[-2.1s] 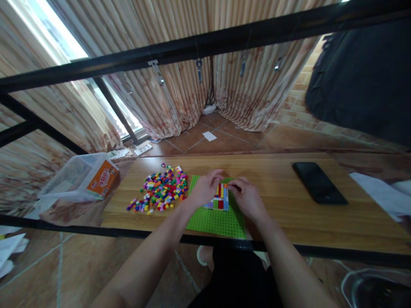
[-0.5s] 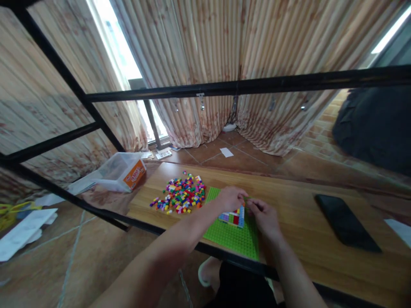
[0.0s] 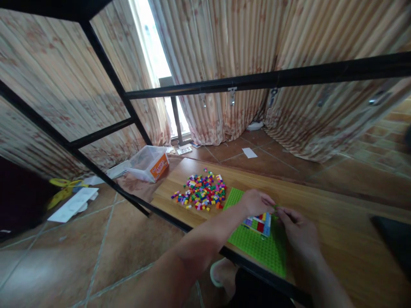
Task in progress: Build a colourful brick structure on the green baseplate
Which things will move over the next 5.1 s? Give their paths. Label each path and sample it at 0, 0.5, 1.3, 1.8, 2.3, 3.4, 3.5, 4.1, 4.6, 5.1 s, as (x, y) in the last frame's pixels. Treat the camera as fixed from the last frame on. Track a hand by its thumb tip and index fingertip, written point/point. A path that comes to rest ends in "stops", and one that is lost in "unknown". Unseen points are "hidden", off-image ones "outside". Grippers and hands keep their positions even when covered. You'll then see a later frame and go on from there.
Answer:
long red brick: hidden hidden hidden (244, 201) (270, 215) stops
left hand: (274, 212)/(274, 207) (276, 206)/(275, 201) (214, 192)/(211, 184) (248, 210)/(249, 193) (276, 226)/(281, 201) (246, 227)/(248, 207) stops
right hand: (277, 210)/(273, 211) (275, 210)/(272, 209) (279, 210)/(274, 208) (286, 206)/(281, 206) (276, 214)/(270, 215) (272, 215)/(272, 216) (271, 214)/(271, 216) (268, 214)/(271, 216) (267, 214)/(270, 216) (265, 215)/(271, 218)

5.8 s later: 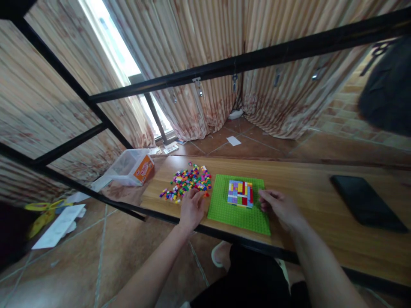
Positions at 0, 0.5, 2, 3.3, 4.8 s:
left hand: (202, 200)/(206, 193) (208, 195)/(210, 196) (249, 186)/(252, 187) (241, 197)/(250, 189) (227, 198)/(229, 184)
right hand: (256, 192)/(259, 197) (254, 191)/(256, 196) (255, 184)/(251, 192) (253, 189)/(245, 194) (245, 205)/(253, 182)

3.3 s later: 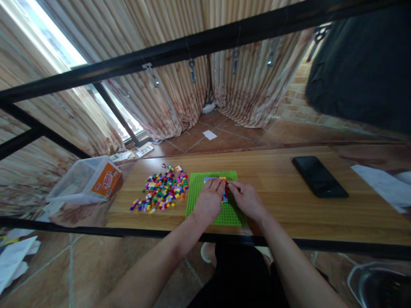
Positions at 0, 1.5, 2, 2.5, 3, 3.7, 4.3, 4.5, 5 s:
green baseplate with brick structure: (215, 198) (216, 198) (229, 195) (236, 196) (243, 199) (220, 197) stops
long red brick: hidden (226, 189) (240, 178) (235, 176) (235, 178) (226, 178) (217, 179) stops
left hand: (218, 194)/(226, 184) (205, 198)/(205, 183) (230, 211)/(227, 188) (167, 215)/(168, 204) (134, 206)/(130, 200) (145, 192)/(146, 186) stops
right hand: (228, 184)/(222, 190) (223, 201)/(228, 176) (246, 186)/(253, 167) (228, 194)/(240, 170) (241, 196)/(235, 177) (222, 201)/(211, 183) (176, 170)/(176, 165) (172, 171)/(173, 166) (168, 166)/(169, 164)

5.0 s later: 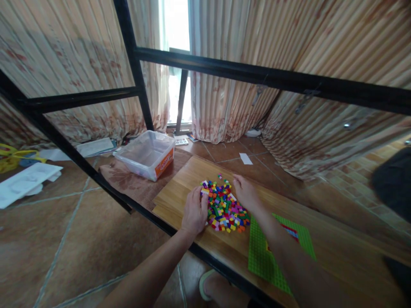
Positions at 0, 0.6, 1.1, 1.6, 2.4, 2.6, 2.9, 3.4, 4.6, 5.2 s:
small orange brick: (241, 228) (241, 228) (241, 228) (266, 230) (309, 233) (306, 236) (299, 238) (296, 233) (278, 227) hidden
right hand: (233, 181)/(229, 177) (219, 187)/(214, 188) (215, 195)/(212, 191) (215, 193)/(212, 193) (326, 245)/(314, 234) (320, 245)/(312, 234) (314, 244)/(307, 234) (312, 241)/(301, 232) (291, 233)/(286, 227) (286, 231)/(284, 219)

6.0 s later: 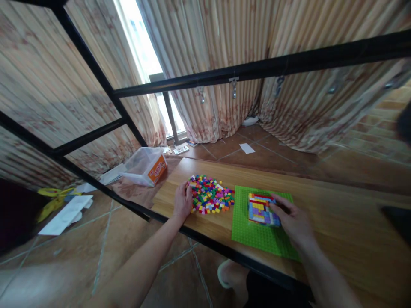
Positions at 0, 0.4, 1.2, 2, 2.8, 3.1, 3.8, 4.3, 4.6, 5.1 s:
small yellow brick: hidden hidden hidden (226, 192) (253, 206) (256, 210) (247, 214) (225, 217) (226, 217) (228, 215)
small dark green brick: hidden hidden hidden hidden (249, 207) (251, 212) (242, 217) (219, 215) hidden hidden
left hand: (189, 186)/(191, 182) (192, 188)/(193, 182) (197, 179)/(200, 174) (228, 196)/(225, 187) (253, 213)/(252, 205) (253, 216)/(254, 208) (241, 220)/(244, 212) (217, 219)/(219, 209) (216, 218)/(218, 205) (224, 218)/(227, 209)
right hand: (270, 203)/(269, 195) (271, 203)/(271, 197) (271, 204)/(270, 197) (272, 207)/(267, 201) (257, 213)/(250, 212) (258, 216)/(254, 207) (249, 217)/(242, 215) (226, 219)/(221, 214) (227, 218)/(223, 214) (230, 217)/(228, 216)

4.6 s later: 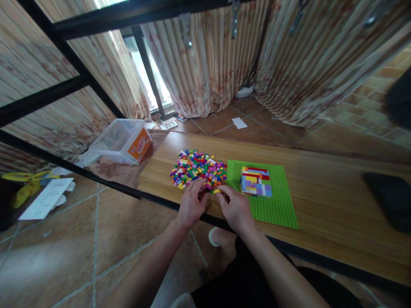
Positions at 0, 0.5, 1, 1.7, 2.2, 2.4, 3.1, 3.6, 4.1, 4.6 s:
small yellow brick: (216, 192) (219, 190) (230, 189) (266, 178) (256, 178) (259, 177) (253, 179) stops
left hand: (207, 193)/(209, 181) (215, 193)/(218, 184) (220, 192)/(225, 190) (219, 189)/(222, 185) (216, 188)/(220, 184) (215, 188)/(221, 184) (215, 188)/(220, 185) (212, 188)/(219, 184) (199, 192)/(202, 182) (208, 187)/(210, 185)
right hand: (218, 193)/(214, 189) (222, 192)/(219, 191) (235, 190)/(230, 190) (270, 179)/(264, 177) (260, 179)/(255, 179) (263, 178)/(258, 178) (259, 174)/(265, 169) (269, 172)/(268, 169) (281, 173)/(273, 174) (279, 174)/(270, 174)

